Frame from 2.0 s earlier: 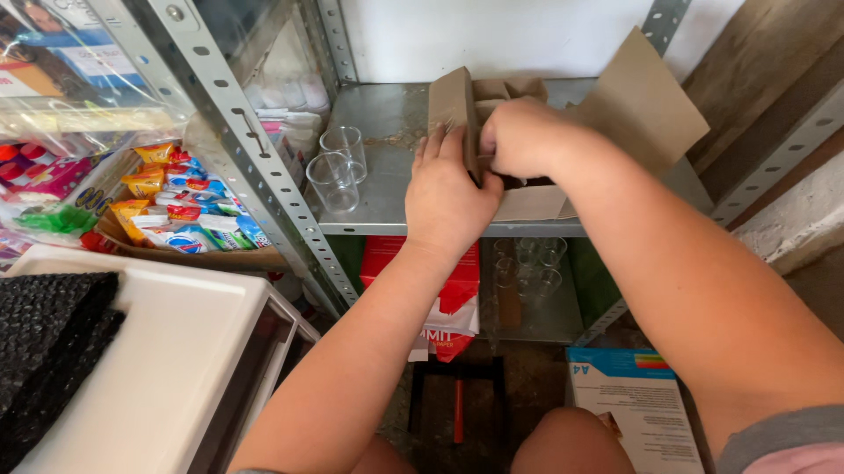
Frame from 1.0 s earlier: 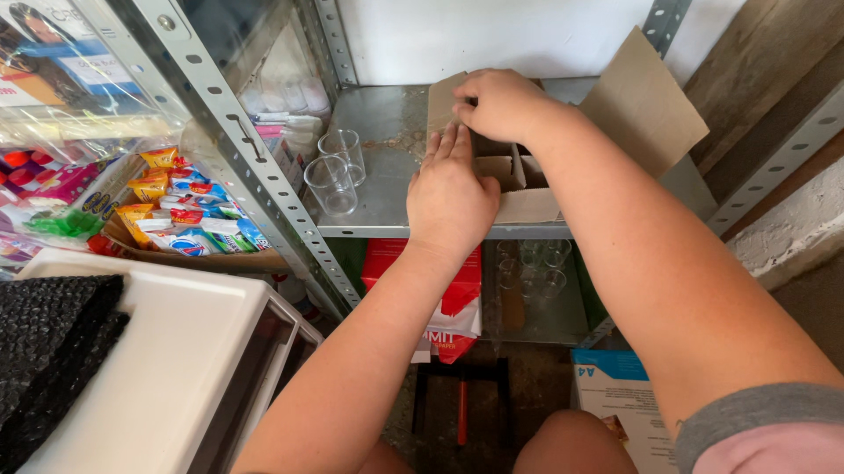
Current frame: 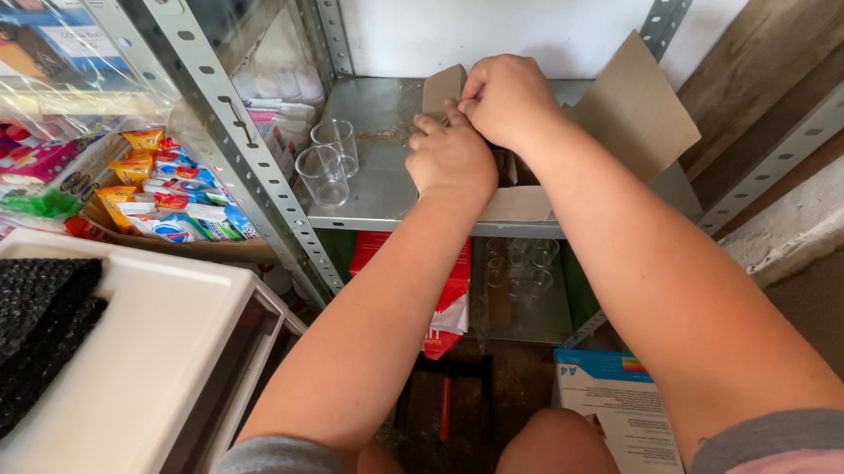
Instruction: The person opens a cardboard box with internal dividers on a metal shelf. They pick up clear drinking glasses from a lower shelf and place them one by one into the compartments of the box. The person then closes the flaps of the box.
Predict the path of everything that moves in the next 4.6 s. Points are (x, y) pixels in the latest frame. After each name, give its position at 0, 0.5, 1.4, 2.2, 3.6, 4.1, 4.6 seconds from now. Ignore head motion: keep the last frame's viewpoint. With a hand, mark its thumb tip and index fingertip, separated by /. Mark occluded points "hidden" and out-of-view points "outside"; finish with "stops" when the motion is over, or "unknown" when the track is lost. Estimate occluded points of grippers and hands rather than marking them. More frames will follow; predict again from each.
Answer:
left hand: (478, 164)/(445, 107) (460, 130)/(469, 122) (458, 127)/(447, 99) (465, 121)/(472, 96) (461, 120)/(463, 97) (476, 117)/(470, 101) (462, 135)/(467, 97)
right hand: (472, 108)/(465, 114) (448, 101)/(459, 85) (463, 101)/(452, 68) (457, 158)/(470, 119) (473, 105)/(459, 122) (483, 71)/(471, 72) (514, 160)/(503, 145)

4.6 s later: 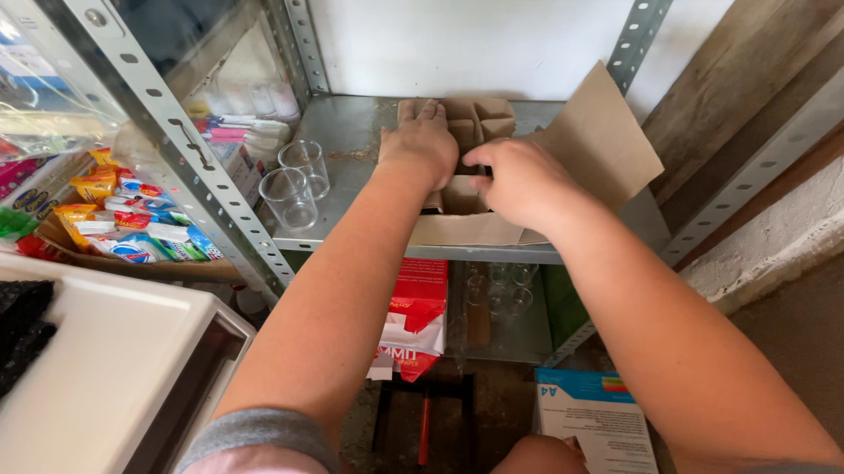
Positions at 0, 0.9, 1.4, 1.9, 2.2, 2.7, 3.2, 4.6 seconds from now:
left hand: (432, 157)/(439, 119) (457, 172)/(449, 129) (460, 163)/(453, 133) (438, 140)/(437, 118) (434, 139)/(436, 117) (432, 146)/(438, 123) (433, 126)/(446, 114) (445, 128)/(439, 135)
right hand: (480, 185)/(470, 169) (448, 169)/(458, 159) (458, 167)/(464, 174) (446, 172)/(443, 157) (454, 166)/(453, 176) (468, 122)/(462, 120) (465, 140)/(457, 147) (425, 263)/(456, 234)

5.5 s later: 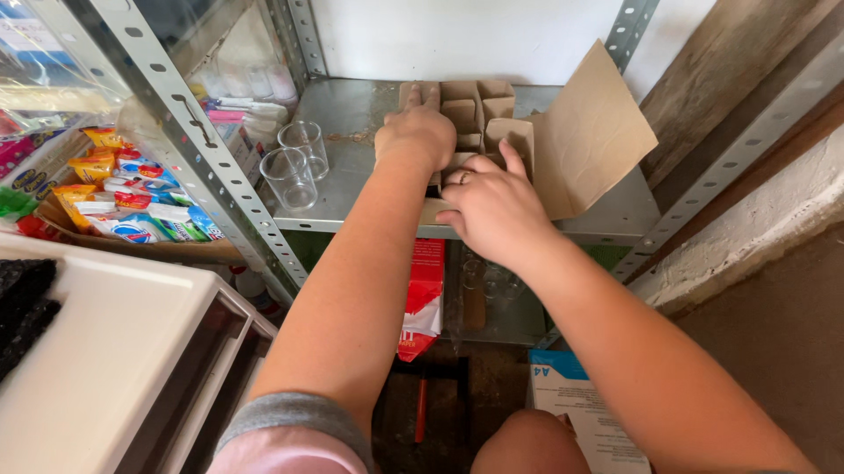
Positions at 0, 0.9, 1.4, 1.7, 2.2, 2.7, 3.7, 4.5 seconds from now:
left hand: (435, 137)/(433, 99) (476, 250)/(467, 147) (484, 224)/(460, 169) (436, 165)/(429, 138) (452, 173)/(446, 152) (456, 185)/(440, 153) (447, 169)/(444, 155) (476, 163)/(468, 152)
right hand: (441, 227)/(455, 215) (471, 208)/(524, 145) (469, 203)/(518, 144) (477, 198)/(516, 144) (475, 202)/(519, 146) (475, 200)/(529, 140) (494, 181)/(527, 146) (512, 175)/(530, 144)

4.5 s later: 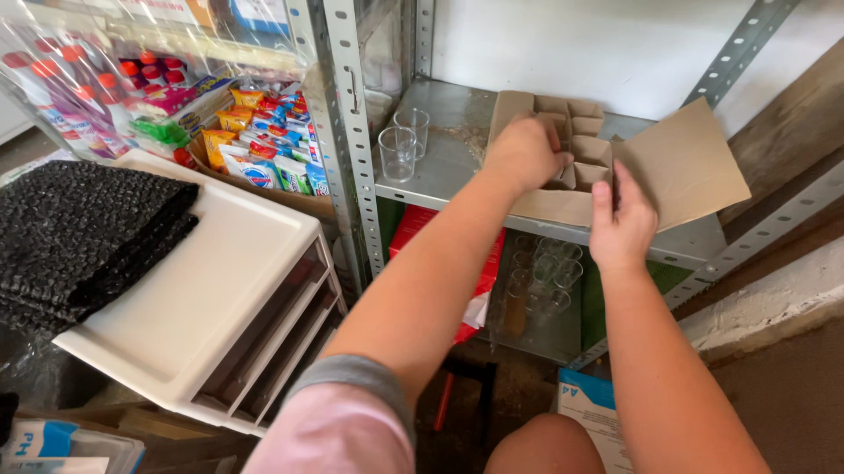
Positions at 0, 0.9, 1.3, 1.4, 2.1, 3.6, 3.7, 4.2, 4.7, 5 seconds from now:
clear drinking glass: (413, 132) (416, 97) (399, 111) (404, 112) (550, 100) (555, 162) (555, 162) (592, 121) (581, 149) (558, 161)
clear drinking glass: (397, 154) (385, 126) (394, 129) (396, 131) (411, 137) stops
left hand: (569, 165)/(561, 156) (420, 149)/(401, 129) (411, 145)/(404, 137) (406, 142)/(400, 131) (410, 166)/(405, 134) (498, 196)/(509, 188) (500, 195)/(507, 190) (527, 201)/(505, 182) (535, 211)/(534, 154) (470, 152)/(461, 110)
right hand: (597, 183)/(617, 160) (423, 128)/(411, 88) (403, 135)/(384, 116) (399, 131)/(383, 116) (558, 117)/(549, 73) (560, 185)/(551, 142) (562, 183)/(553, 138) (593, 118)/(623, 86) (562, 172)/(575, 134) (548, 186)/(541, 153)

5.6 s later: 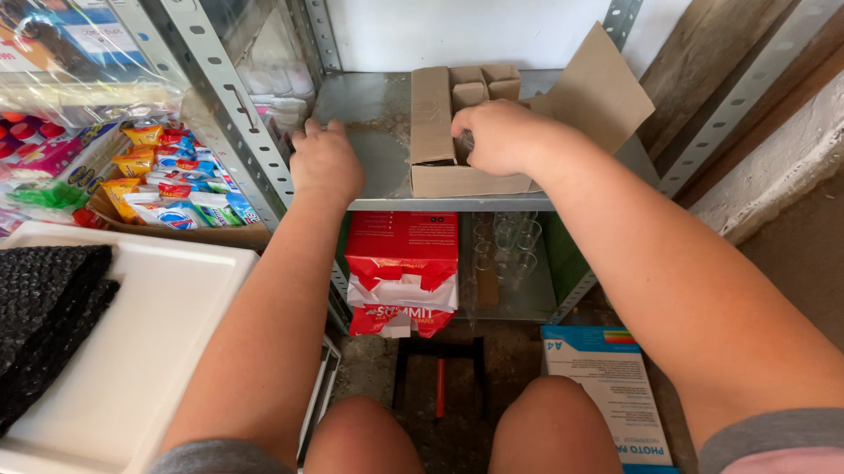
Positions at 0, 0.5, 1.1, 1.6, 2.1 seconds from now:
clear drinking glass: (314, 138) (308, 140) (325, 143) (389, 85) (478, 88)
left hand: (343, 167)/(334, 145) (335, 169)/(336, 133) (342, 171)/(328, 123) (408, 104)/(381, 40) (488, 97)/(478, 44)
right hand: (479, 171)/(461, 150) (476, 161)/(465, 130) (480, 144)/(475, 143) (471, 145)/(469, 139) (472, 149)/(473, 148)

